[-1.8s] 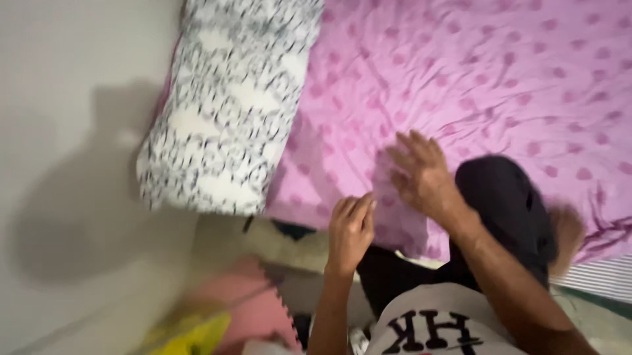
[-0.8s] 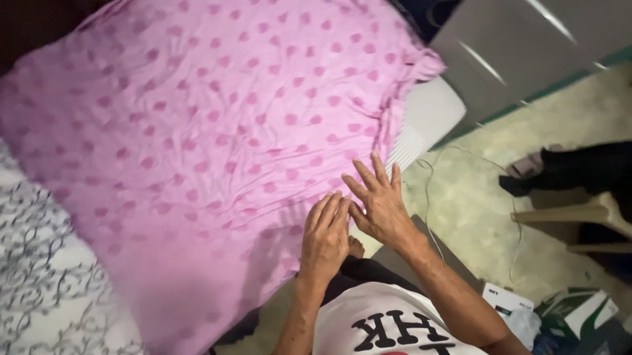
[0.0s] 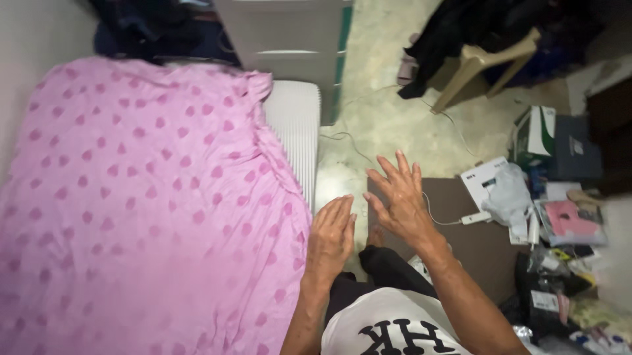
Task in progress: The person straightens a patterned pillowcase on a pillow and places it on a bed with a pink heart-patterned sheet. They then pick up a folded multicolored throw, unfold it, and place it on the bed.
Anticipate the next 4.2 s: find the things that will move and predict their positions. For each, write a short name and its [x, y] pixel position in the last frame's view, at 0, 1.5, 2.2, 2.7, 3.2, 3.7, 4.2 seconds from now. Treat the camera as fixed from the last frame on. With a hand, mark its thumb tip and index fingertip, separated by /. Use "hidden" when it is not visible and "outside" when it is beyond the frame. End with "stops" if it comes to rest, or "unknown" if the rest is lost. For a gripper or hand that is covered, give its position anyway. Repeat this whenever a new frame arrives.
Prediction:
left hand: [352, 217]/[350, 197] [441, 29]/[443, 19] outside outside outside outside outside
right hand: [368, 198]/[369, 172] [449, 11]/outside outside outside outside outside outside

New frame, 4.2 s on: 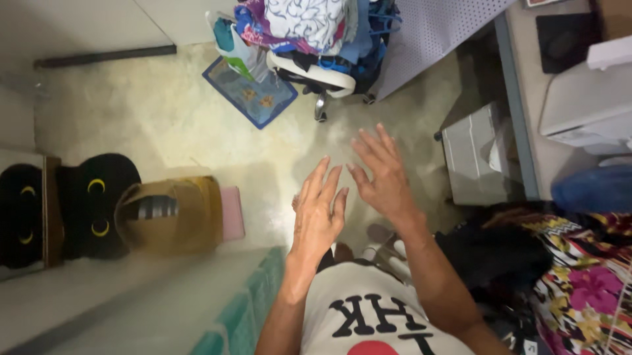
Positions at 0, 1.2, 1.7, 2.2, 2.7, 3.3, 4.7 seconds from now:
white sheet with dark scroll pattern: [304, 20] [304, 20] [333, 1] outside [406, 20] [439, 36] [412, 17]
multicolored snowflake fleece throw: [259, 32] [259, 32] [259, 32] [259, 32] [259, 32] [304, 5] outside
left hand: [343, 192]/[338, 167] outside outside outside outside outside outside
right hand: [351, 165]/[353, 141] outside outside outside outside outside outside

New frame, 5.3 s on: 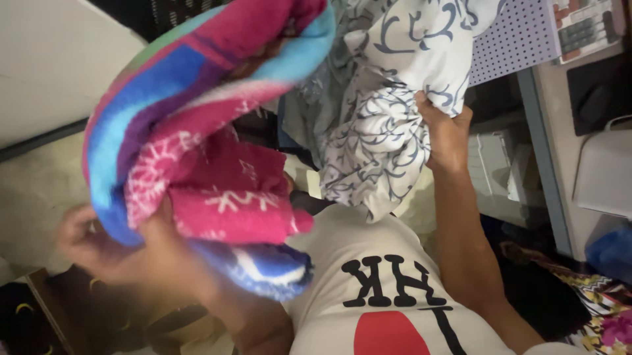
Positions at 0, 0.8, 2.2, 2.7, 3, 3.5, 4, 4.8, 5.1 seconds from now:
white sheet with dark scroll pattern: [397, 104] [301, 110] [297, 75] stops
multicolored snowflake fleece throw: [197, 158] [154, 199] [223, 101] [232, 90] [228, 96] [231, 91] [236, 95] [225, 110] [205, 131]
gray-green cloth: [311, 113] hidden [347, 60] [344, 59] [342, 70] [329, 49] [328, 58] [351, 54] [344, 85]
left hand: [147, 183]/[102, 211] [75, 246]/[28, 280] [237, 143]/[192, 140] [241, 135]/[197, 131] [241, 137]/[196, 133] [240, 134]/[195, 129] [248, 135]/[207, 130] [211, 162]/[163, 164] [203, 169]/[150, 182]
right hand: [417, 97]/[418, 88] [328, 107]/[324, 91] [328, 92]/[349, 76] [316, 102]/[332, 76] [328, 105]/[368, 95] [295, 104]/[287, 82] [304, 101]/[323, 65] [325, 123]/[332, 93] [339, 128]/[348, 94]

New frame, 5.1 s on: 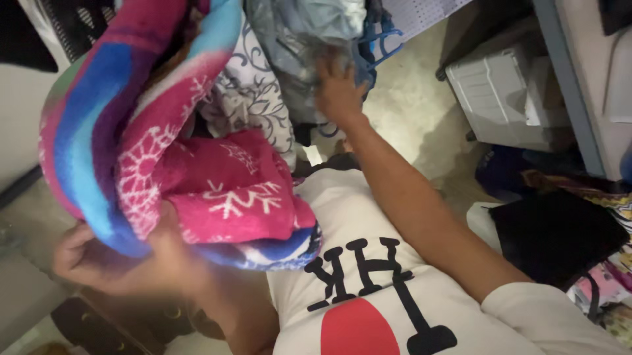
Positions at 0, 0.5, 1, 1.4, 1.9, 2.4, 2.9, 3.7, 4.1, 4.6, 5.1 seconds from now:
white sheet with dark scroll pattern: [252, 94] [252, 94] [252, 94] [252, 94] [224, 37] [202, 60] [260, 53] [287, 43] [328, 29] [318, 30] [306, 38]
multicolored snowflake fleece throw: [158, 148] [174, 151] [230, 112] [309, 81] [377, 57] [441, 47] [426, 46] [433, 18] outside outside outside
gray-green cloth: [306, 49] outside stops
left hand: [162, 196]/[104, 228] [182, 198]/[127, 216] [298, 167]/[277, 138] [227, 132]/[202, 126] [273, 96]/[228, 80] [217, 92]/[208, 85] [327, 123]/[289, 80] [365, 81]/[358, 44] [290, 67]/[215, 60] [223, 90]/[220, 90] [374, 88]/[371, 65]
right hand: [319, 96]/[319, 54] [263, 109]/[256, 81] [280, 107]/[276, 80] [385, 64]/[378, 56] [444, 37]/outside [511, 44]/outside [456, 42]/outside [434, 34]/[427, 1] [543, 15]/[534, 1] [531, 4]/outside outside

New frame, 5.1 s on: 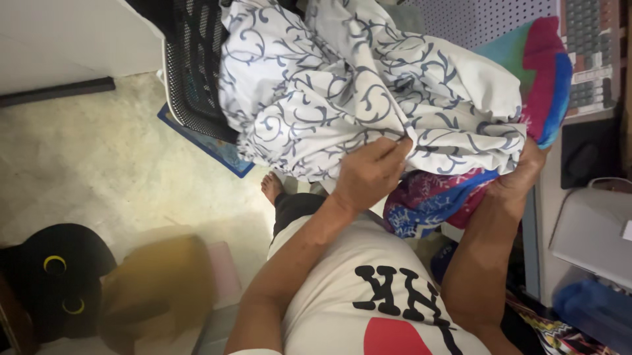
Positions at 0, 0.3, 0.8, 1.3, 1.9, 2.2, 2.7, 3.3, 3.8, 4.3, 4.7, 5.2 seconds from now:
white sheet with dark scroll pattern: [355, 99] [348, 92] [351, 93] [339, 80] [371, 87] [383, 85] [391, 89] [322, 69] [299, 52] [256, 44] stops
multicolored snowflake fleece throw: [533, 84] [512, 78] [505, 73] [470, 69] [521, 74] [548, 87] [539, 79] [417, 81] [407, 119] [367, 106] [359, 74] [417, 104]
left hand: [404, 159]/[411, 142] [424, 178]/[408, 124] [331, 146]/[286, 100] [360, 141]/[355, 115] [352, 143]/[368, 107] [361, 128]/[371, 104] [323, 68]/[327, 93] [365, 146]/[345, 86] [300, 89]/[256, 55] [289, 100]/[266, 71] [285, 103]/[265, 74] [334, 97]/[329, 70]
right hand: [509, 134]/[501, 126] [474, 119]/[476, 102] [482, 103]/[483, 85] [445, 104]/[467, 88] [475, 107]/[500, 84] [509, 108]/[522, 85] [497, 101]/[514, 82] [416, 80]/[408, 79] [454, 95]/[442, 102] [471, 138]/[448, 95] [452, 178]/[473, 103] [459, 193]/[510, 149]

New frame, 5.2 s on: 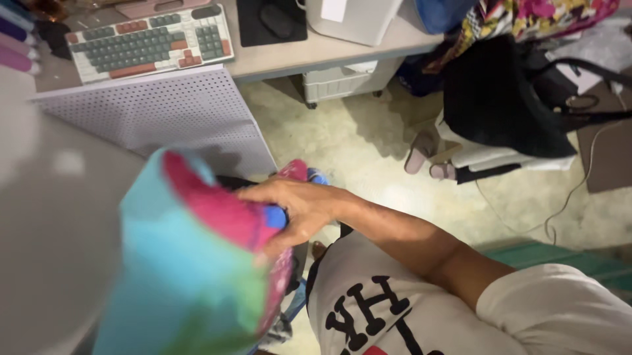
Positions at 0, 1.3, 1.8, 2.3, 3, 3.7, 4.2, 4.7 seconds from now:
multicolored snowflake fleece throw: [202, 256] [481, 307] [599, 329] [549, 268] [550, 269] [587, 294] outside outside
left hand: [207, 304]/[186, 304] [389, 306]/[369, 267] [498, 304]/[499, 246] [444, 209]/[448, 196] [508, 199]/[510, 170] [531, 270]/[558, 222] [609, 284]/outside outside
right hand: [266, 263]/[231, 196] [508, 345]/[551, 304] outside [629, 326]/outside [603, 348]/outside outside outside outside

